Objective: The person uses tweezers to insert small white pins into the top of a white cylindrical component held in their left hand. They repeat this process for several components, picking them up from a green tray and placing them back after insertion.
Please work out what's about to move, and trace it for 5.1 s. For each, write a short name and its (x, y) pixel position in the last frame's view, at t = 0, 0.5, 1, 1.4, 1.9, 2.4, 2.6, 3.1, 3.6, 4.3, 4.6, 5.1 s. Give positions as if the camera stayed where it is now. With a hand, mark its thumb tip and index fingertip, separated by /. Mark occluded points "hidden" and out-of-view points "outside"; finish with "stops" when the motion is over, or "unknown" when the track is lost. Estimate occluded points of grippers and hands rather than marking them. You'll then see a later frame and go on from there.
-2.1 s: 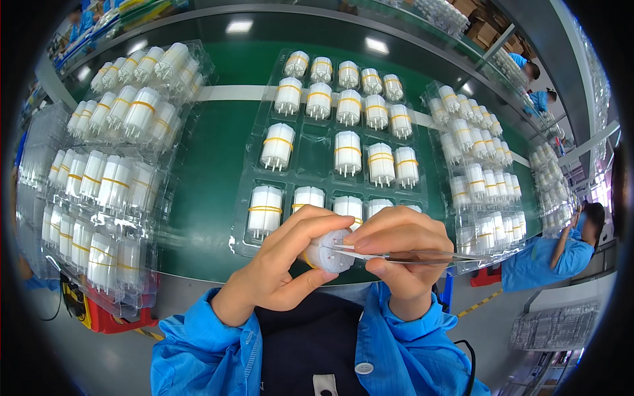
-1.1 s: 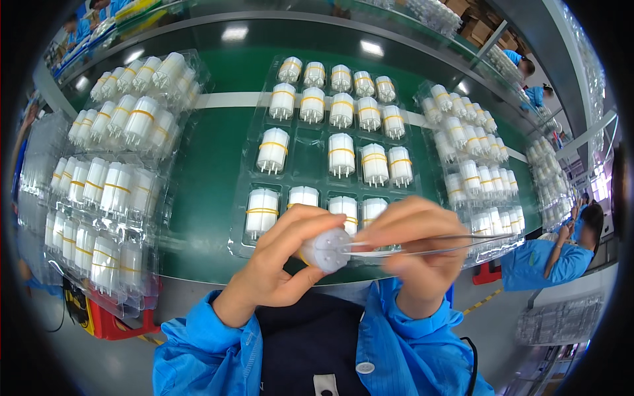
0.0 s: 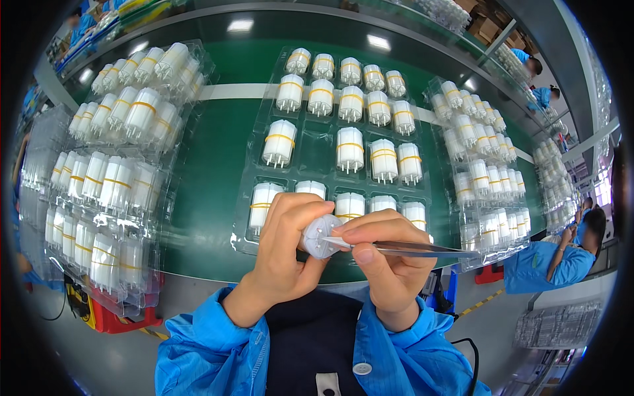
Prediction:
white cylindrical bundle with yellow band: (321, 236) (321, 233) (322, 232) (324, 233) (320, 233) (326, 242) (326, 242) (326, 243) (339, 242) (334, 224) (338, 224) (345, 226)
metal tweezers with white tips: (398, 248) (396, 246) (397, 247) (398, 244) (395, 266) (405, 243) (405, 243) (408, 250) (469, 225) (472, 225) (470, 229) (468, 229)
left hand: (330, 241)/(330, 204) (326, 239)/(330, 199) (323, 239)/(330, 196) (330, 244)/(335, 197) (331, 246)/(335, 197) (332, 261)/(343, 208) (334, 262)/(344, 209) (333, 258)/(348, 204) (357, 266)/(358, 226) (360, 242)/(344, 180) (359, 236)/(355, 181) (364, 238)/(361, 181)
right hand: (348, 249)/(348, 233) (348, 249)/(348, 232) (350, 248)/(350, 232) (347, 247)/(345, 232) (330, 256)/(330, 242) (352, 252)/(350, 235) (353, 250)/(351, 237) (344, 249)/(344, 235) (462, 226)/(450, 204) (462, 213)/(459, 204) (457, 215)/(454, 206) (455, 216)/(452, 206)

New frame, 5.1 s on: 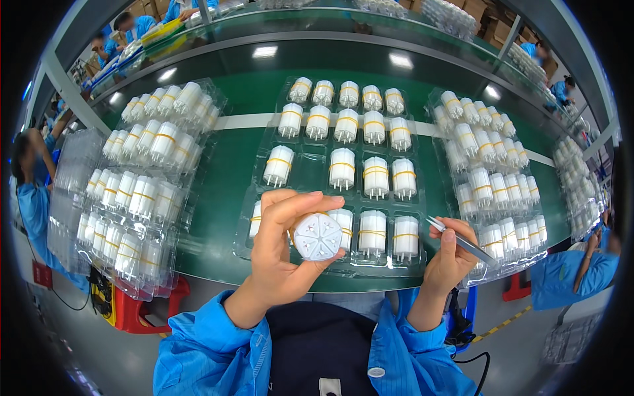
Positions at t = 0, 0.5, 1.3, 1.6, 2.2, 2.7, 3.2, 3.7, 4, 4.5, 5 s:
white cylindrical bundle with yellow band: (316, 236) (312, 147) (310, 167) stops
white cylindrical bundle with yellow band: (342, 167) (342, 167) (325, 213) (312, 235) (310, 239) (311, 239) (314, 246) (314, 251) (314, 251) (316, 253) (306, 241)
metal tweezers with white tips: (463, 242) (460, 241) (480, 253) (390, 272) (366, 253) (371, 252) (375, 258) (370, 260) (375, 254) (377, 274) (369, 258)
left hand: (341, 249)/(322, 195) (326, 158)/(310, 136) (333, 240)/(328, 179) (325, 250)/(315, 207) (323, 254)/(314, 209) (321, 258)/(318, 207) (323, 267)/(325, 216) (324, 273)/(329, 220) (324, 274)/(331, 222) (330, 272)/(333, 226) (322, 253)/(315, 217)
right hand: (448, 229)/(446, 219) (443, 230)/(443, 220) (472, 246)/(469, 229) (348, 279)/(355, 251) (327, 255)/(328, 238) (329, 256)/(328, 244) (331, 268)/(331, 249) (327, 264)/(324, 248) (331, 261)/(330, 246) (323, 262)/(319, 253) (331, 259)/(333, 242)

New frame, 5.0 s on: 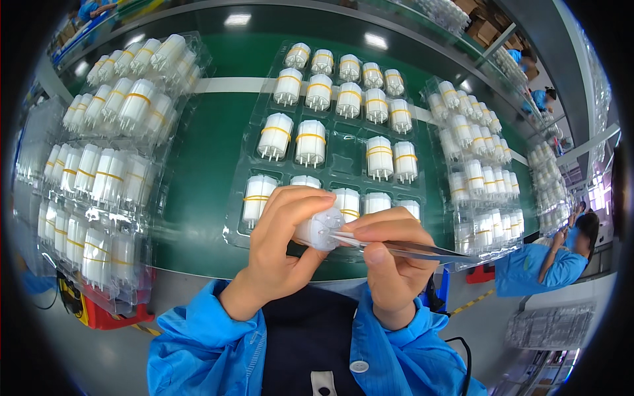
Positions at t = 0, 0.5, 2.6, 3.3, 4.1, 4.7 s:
metal tweezers with white tips: (402, 248) (396, 246) (397, 247) (409, 243) (405, 238) (417, 248)
left hand: (328, 239)/(332, 201) (324, 236)/(326, 205) (326, 240)/(328, 205) (329, 247)/(328, 209) (333, 253)/(331, 213) (331, 247)/(329, 198)
right hand: (359, 250)/(359, 231) (351, 246)/(352, 229) (355, 246)/(354, 232) (358, 248)/(361, 228) (353, 240)/(353, 229) (386, 261)/(382, 230)

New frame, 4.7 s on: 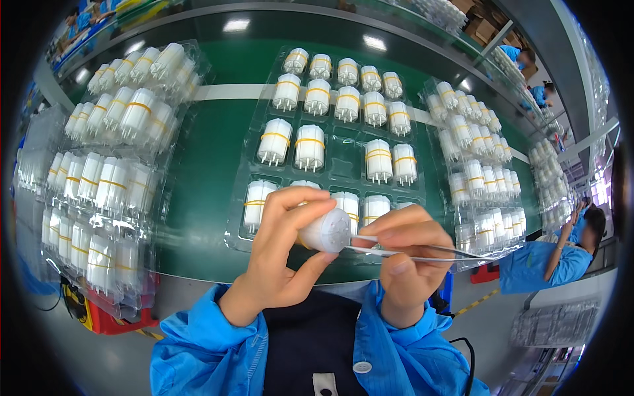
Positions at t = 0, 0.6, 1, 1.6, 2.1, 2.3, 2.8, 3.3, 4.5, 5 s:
metal tweezers with white tips: (416, 251) (393, 249) (393, 250) (393, 250) (392, 259) (398, 249) (400, 241) (399, 239) (413, 238) (394, 254)
left hand: (332, 251)/(328, 203) (324, 243)/(322, 201) (320, 245)/(324, 203) (320, 242)/(322, 202) (316, 247)/(328, 200) (319, 249)/(335, 203) (312, 247)/(330, 198) (310, 246)/(331, 201) (323, 245)/(320, 187) (322, 239)/(306, 216)
right hand: (385, 265)/(381, 234) (348, 251)/(351, 231) (346, 251)/(347, 234) (345, 254)/(346, 238) (339, 256)/(339, 246) (346, 258)/(345, 248) (351, 248)/(352, 235) (354, 243)/(351, 231) (389, 238)/(377, 226) (345, 249)/(344, 233)

